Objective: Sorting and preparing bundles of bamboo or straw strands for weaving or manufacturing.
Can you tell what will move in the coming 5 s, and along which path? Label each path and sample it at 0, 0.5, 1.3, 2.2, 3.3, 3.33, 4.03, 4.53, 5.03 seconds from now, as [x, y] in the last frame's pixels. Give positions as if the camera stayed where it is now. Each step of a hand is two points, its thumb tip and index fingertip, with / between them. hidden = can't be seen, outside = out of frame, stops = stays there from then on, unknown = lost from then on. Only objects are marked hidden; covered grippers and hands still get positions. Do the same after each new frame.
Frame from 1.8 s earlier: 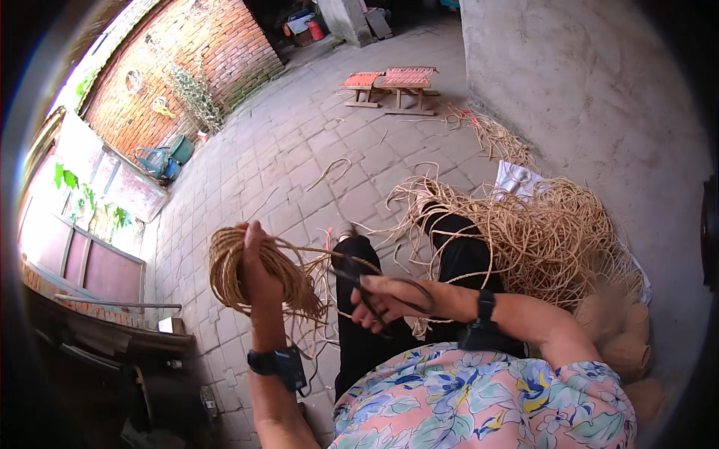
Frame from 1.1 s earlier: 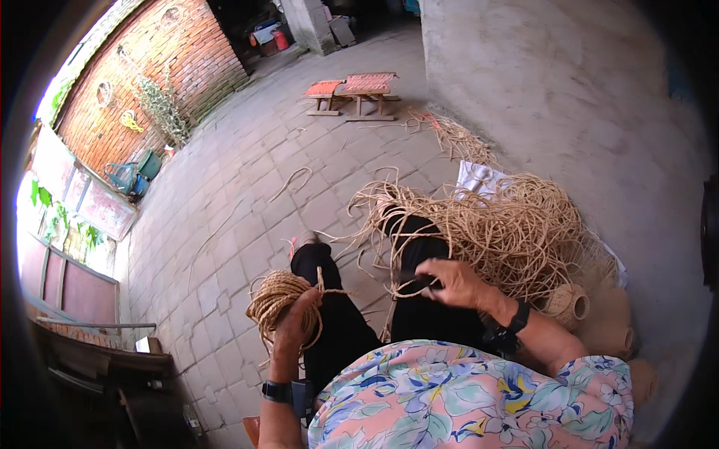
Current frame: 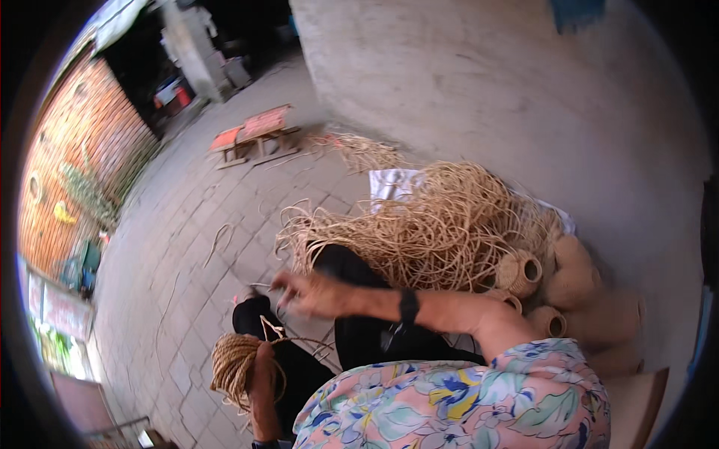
black metal scissors: [275, 292] [284, 283] [499, 172] [402, 182] [294, 204] [302, 203] [491, 157] [394, 198] [277, 309]
coiled bundle of straw cord: [240, 368] [254, 360] [210, 406] [189, 389] [244, 374] [244, 374] [131, 405] [180, 381] [181, 381]
left hand: [271, 346]/[263, 342] [284, 371]/[280, 363] [122, 396]/[125, 394] [113, 381]/[115, 379] [265, 388]/[257, 364] [264, 395]/[255, 365] [97, 385]/[89, 377] [145, 342]/[143, 340] [174, 346]/[172, 344]
right hand: [293, 300]/[279, 282] [303, 314]/[288, 300] [501, 189]/[505, 174] [399, 196]/[395, 182] [288, 230]/[285, 221] [297, 220]/[295, 213] [497, 171]/[498, 155] [396, 205]/[395, 206] [279, 303]/[278, 325]

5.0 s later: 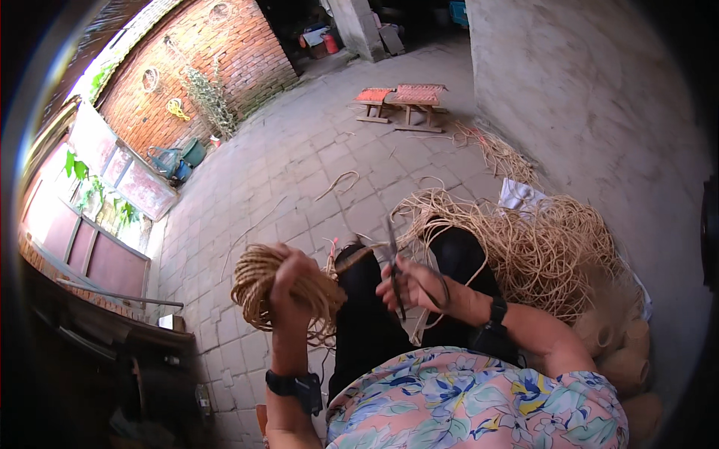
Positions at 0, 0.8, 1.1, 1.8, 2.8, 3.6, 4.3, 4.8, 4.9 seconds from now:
black metal scissors: [394, 263] [394, 260] [479, 215] [594, 208] [599, 192] [547, 194] [515, 227] [403, 253] [427, 238]
coiled bundle of straw cord: [281, 290] [331, 292] [283, 310] [317, 338] stops
long loose straw cord: hidden hidden [387, 266] [414, 265] [419, 282] [396, 248] [378, 225] [365, 262] [354, 256]
left hand: [284, 256]/[280, 253] [367, 302]/[361, 287] [285, 312]/[295, 306] [277, 335]/[271, 331] [239, 272]/[248, 265] [260, 273]/[263, 269] [290, 258]/[297, 267] [334, 271]/[336, 271] [278, 271]/[276, 269]
right hand: [400, 257]/[387, 277] [398, 287]/[385, 265] [469, 232]/[468, 219] [585, 218]/[587, 214] [596, 200]/[601, 190] [547, 199]/[540, 200] [513, 242]/[505, 228] [409, 278]/[399, 280] [434, 255]/[424, 260]

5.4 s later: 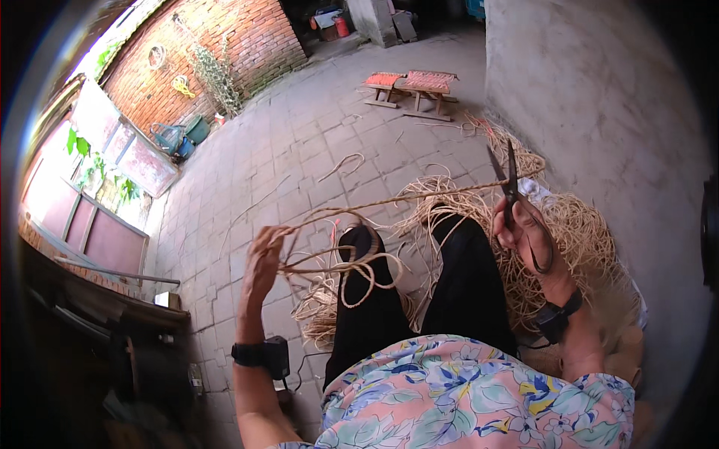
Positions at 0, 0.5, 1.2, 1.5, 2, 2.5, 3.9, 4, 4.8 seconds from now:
black metal scissors: [511, 193] [395, 231] [504, 184] [588, 164] [609, 164] [629, 173] [641, 174] [616, 173] [418, 262]
long loose straw cord: [354, 224] [385, 293] [343, 214] [384, 227] [430, 220] [442, 223] [418, 245] [419, 295] [388, 268]
left hand: [281, 236]/[290, 232] [359, 250]/[360, 250] [264, 258]/[269, 259] [256, 286]/[242, 280] [344, 239]/[342, 233] [218, 271]/[221, 269] [274, 259]/[279, 253] [288, 258]/[292, 254] [384, 286]/[385, 266]
right hand: [519, 202]/[501, 210] [402, 250]/[399, 217] [495, 203]/[494, 187] [577, 167]/[577, 156] [600, 168]/[598, 157] [623, 182]/[629, 176] [633, 176]/[637, 173] [612, 181]/[618, 176] [430, 277]/[415, 288]

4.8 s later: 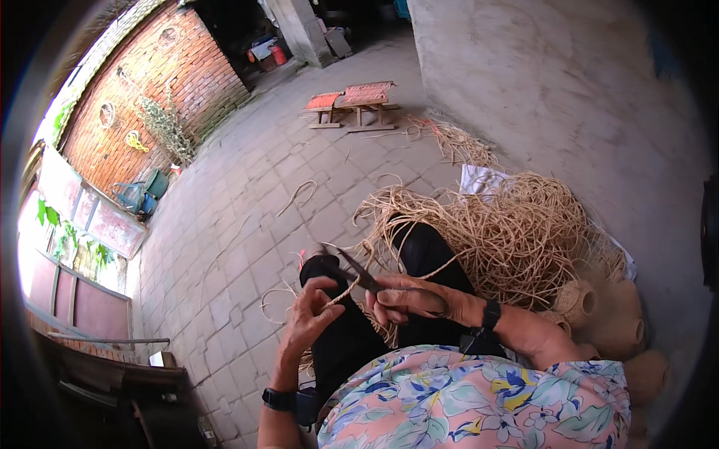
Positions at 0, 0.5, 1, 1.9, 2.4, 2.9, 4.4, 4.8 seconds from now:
black metal scissors: [368, 282] [432, 271] [500, 212] [543, 166] [562, 21] [610, 87] [496, 145] [609, 139]
long loose straw cord: [343, 293] [382, 289] [347, 262] [393, 284] [388, 152] [386, 265] [341, 241] [363, 262]
left hand: [344, 310]/[342, 291] [348, 290]/[356, 297] [201, 296]/[211, 295] [191, 364]/[194, 361] [188, 356]/[188, 352] [226, 313]/[223, 296] [221, 303]/[215, 298] [193, 317]/[186, 311]
right hand: [381, 294]/[373, 307] [423, 289]/[416, 275] [506, 225]/[504, 212] [545, 177]/[548, 168] [549, 28]/[550, 5] [601, 90]/[607, 80] [492, 154]/[492, 139] [608, 150]/[611, 137]

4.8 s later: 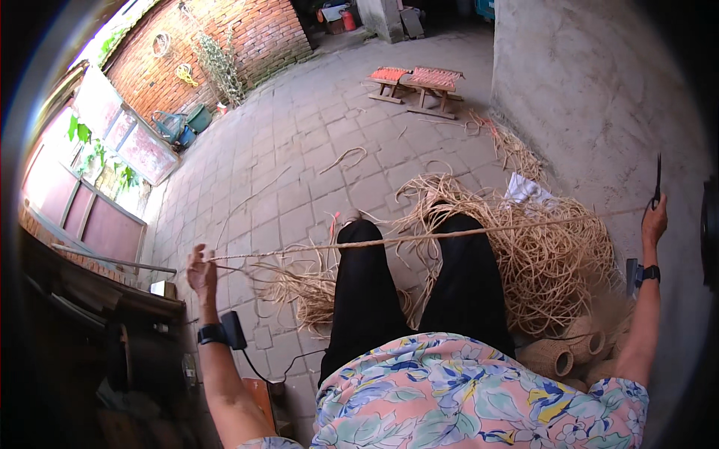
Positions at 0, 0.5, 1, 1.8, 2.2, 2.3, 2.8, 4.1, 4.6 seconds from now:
black metal scissors: [657, 193] [467, 211] [506, 159] [676, 161] [521, 230] [444, 274] [430, 237] [463, 290] [491, 270]
long loose straw cord: [416, 237] [374, 300] [387, 221] [463, 239] [390, 280] [370, 250] [356, 251] [363, 267] [366, 275]
left hand: [215, 253]/[208, 245] [329, 223]/[333, 208] [300, 246]/[301, 241] [253, 282]/[252, 269] [298, 237]/[295, 241] [312, 231]/[306, 238] [284, 243]/[281, 238] [331, 281]/[327, 267] [339, 313]/[337, 302]
right hand: [654, 203]/[660, 192] [462, 219]/[461, 202] [499, 186]/[496, 163] [669, 170]/[678, 166] [530, 241]/[521, 228] [453, 292]/[441, 281] [438, 247]/[426, 261] [461, 310]/[457, 300] [495, 273]/[480, 273]

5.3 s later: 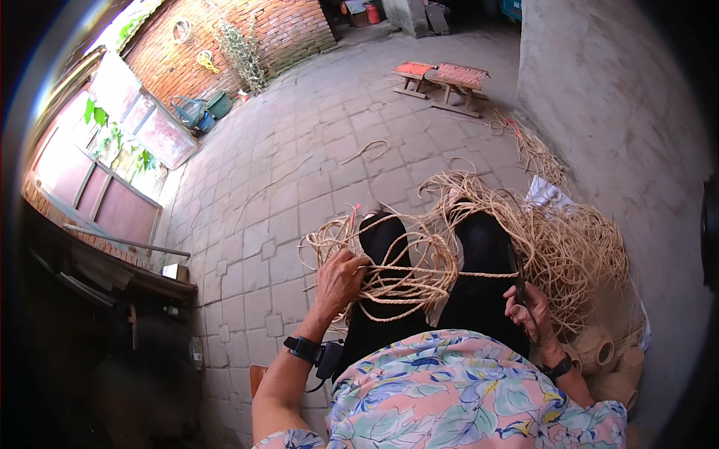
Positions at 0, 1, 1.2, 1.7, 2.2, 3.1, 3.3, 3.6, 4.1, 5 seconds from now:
black metal scissors: [519, 286] [536, 215] [523, 229] [477, 200] [632, 172] [498, 213] [498, 213] [496, 213] [520, 213] [467, 161]
long loose straw cord: [399, 275] [290, 237] [302, 232] [384, 232] [335, 243] [285, 228] [287, 248] [291, 246] [268, 220] [378, 252]
left hand: [364, 267]/[364, 263] [245, 198]/[257, 199] [278, 185]/[286, 193] [333, 228]/[334, 222] [302, 242]/[296, 243] [223, 217]/[250, 218] [209, 226]/[240, 224] [213, 215]/[231, 215] [211, 164]/[229, 159] [353, 242]/[345, 210]
right hand: [511, 308]/[509, 298] [523, 255]/[520, 245] [504, 259]/[510, 230] [464, 236]/[452, 204] [617, 178]/[623, 162] [489, 229]/[489, 211] [489, 232]/[487, 214] [489, 235]/[488, 215] [509, 232]/[511, 214] [457, 188]/[461, 161]

